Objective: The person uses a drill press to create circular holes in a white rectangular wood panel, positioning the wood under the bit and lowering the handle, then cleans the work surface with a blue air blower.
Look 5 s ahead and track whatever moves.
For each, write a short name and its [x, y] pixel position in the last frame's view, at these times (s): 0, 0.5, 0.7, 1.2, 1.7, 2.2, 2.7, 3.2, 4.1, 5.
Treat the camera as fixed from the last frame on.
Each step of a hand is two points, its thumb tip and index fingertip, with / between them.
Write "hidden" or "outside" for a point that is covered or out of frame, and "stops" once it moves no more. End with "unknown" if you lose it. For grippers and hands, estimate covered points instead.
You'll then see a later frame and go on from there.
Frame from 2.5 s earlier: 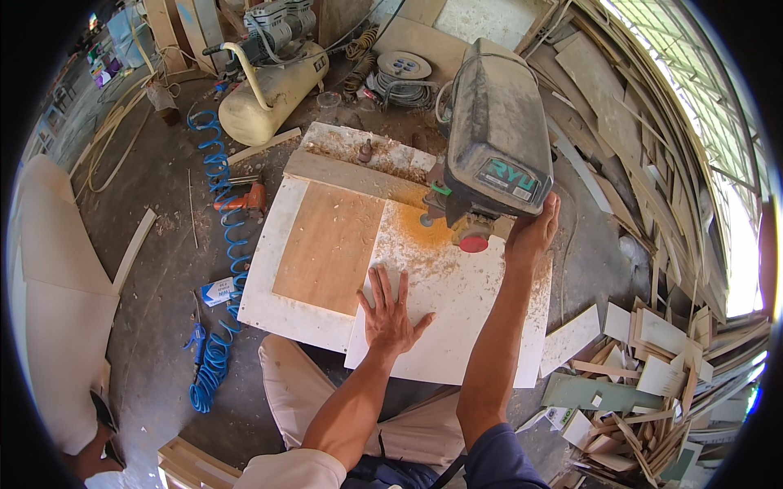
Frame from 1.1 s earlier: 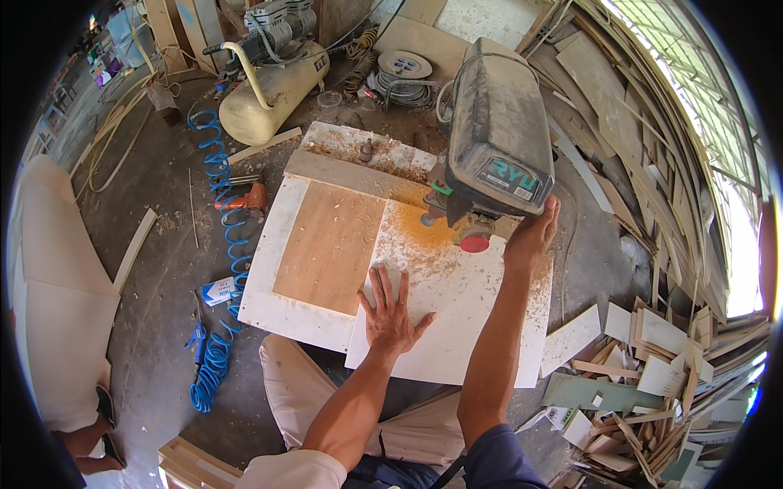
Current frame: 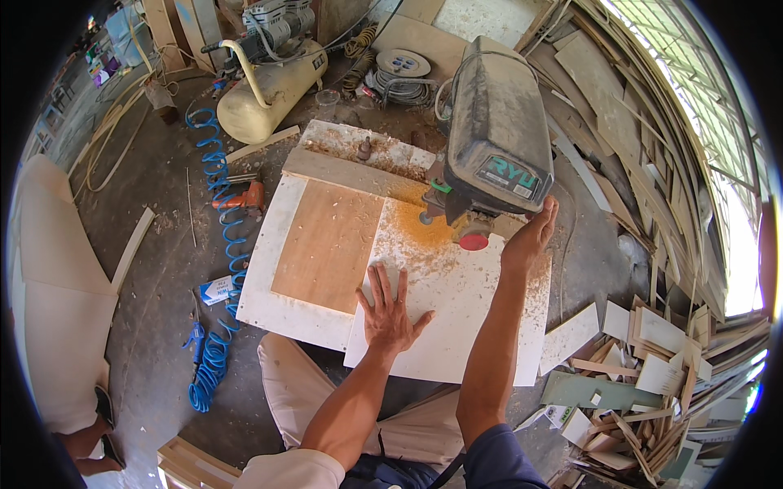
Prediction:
right hand: [551, 201]/[531, 197] [551, 202]/[530, 200] [551, 203]/[529, 201] [549, 204]/[530, 202] [549, 206]/[529, 204] [548, 207]/[529, 205] [548, 208]/[528, 207] [546, 209]/[529, 205] [545, 212]/[527, 208] [542, 214]/[525, 210]

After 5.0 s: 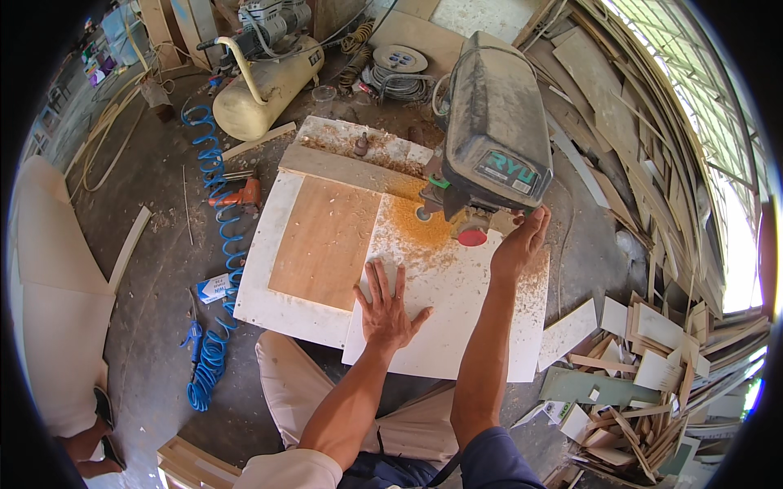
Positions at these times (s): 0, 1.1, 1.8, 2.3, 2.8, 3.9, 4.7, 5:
right hand: [541, 210]/[524, 205] [538, 214]/[522, 210] [535, 218]/[520, 213] [534, 219]/[519, 214] [532, 220]/[518, 214] [528, 220]/[516, 213] stops

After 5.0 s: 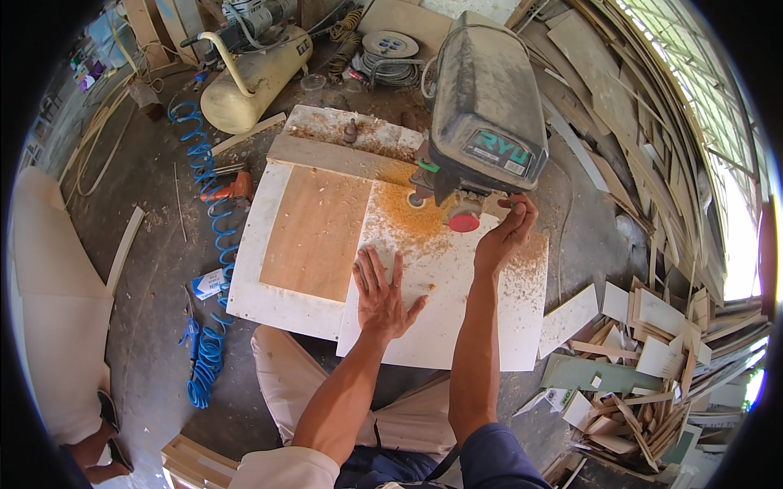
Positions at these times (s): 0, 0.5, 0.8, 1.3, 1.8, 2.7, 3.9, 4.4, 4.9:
drill press feed handle with green knobs: [507, 204] [505, 204] [504, 205] [504, 206] [503, 207] [520, 193] [505, 199] stops

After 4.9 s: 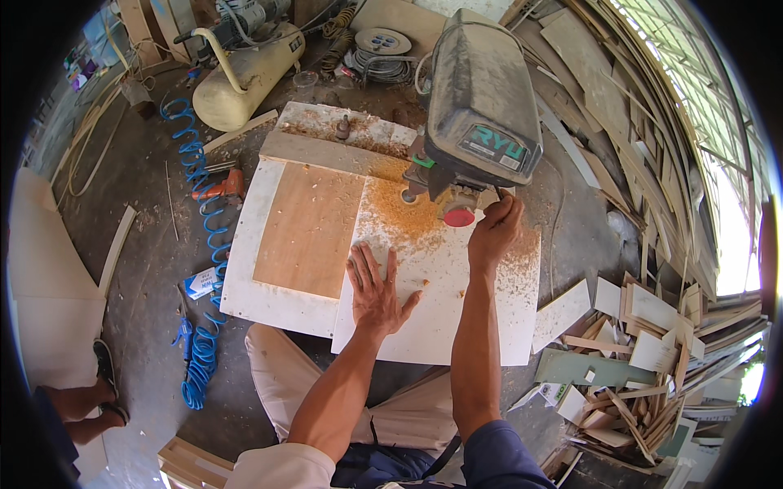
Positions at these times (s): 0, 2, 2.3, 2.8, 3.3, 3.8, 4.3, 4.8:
white rectangular wood panel: hidden hidden [437, 279] [441, 279] [445, 280] [447, 283] [444, 302] [444, 302]
drill press feed handle with green knobs: [498, 194] [501, 193] [500, 196] [516, 200] stops
right hand: [506, 199]/[501, 193] [508, 198]/[501, 189] [513, 193]/[505, 186] [517, 113]/[505, 111] [476, 170]/[466, 167] [454, 182]/[461, 170] [457, 185]/[456, 177] [465, 183]/[467, 171]

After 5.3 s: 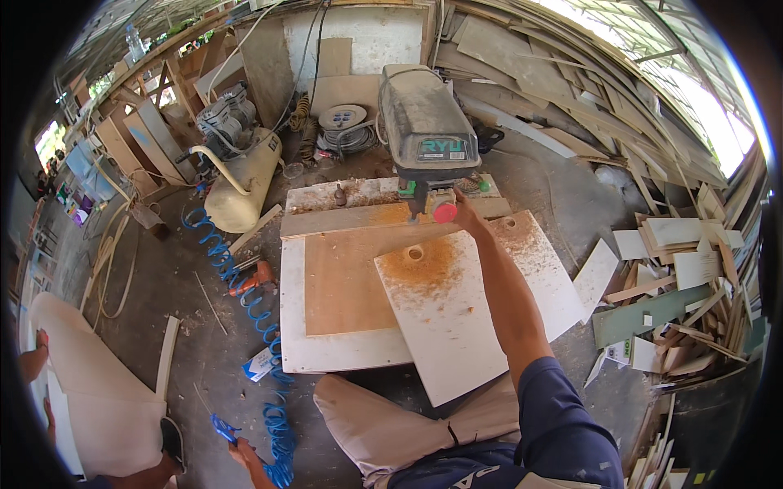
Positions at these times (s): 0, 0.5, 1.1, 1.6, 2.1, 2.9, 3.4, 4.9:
white rectangular wood panel: [477, 297] [477, 297] [466, 296] [477, 306] [478, 308] [486, 307] stops
blue air blow gun: [223, 428] [244, 418] [300, 327] [326, 326] [383, 387] [451, 299] [469, 273] [392, 274]
left hand: [233, 436]/[225, 431] [257, 418]/[255, 414] [305, 342]/[297, 352] [330, 343]/[311, 352] [387, 400]/[367, 398] [443, 313]/[424, 319] [458, 288]/[439, 291] [376, 288]/[363, 289]
right hand: [438, 196]/[440, 183] [502, 287]/[511, 279] [547, 324]/[535, 322] [553, 334]/[542, 333] [545, 346]/[536, 342] [526, 342]/[549, 346] [508, 339]/[529, 328] [423, 296]/[428, 271]

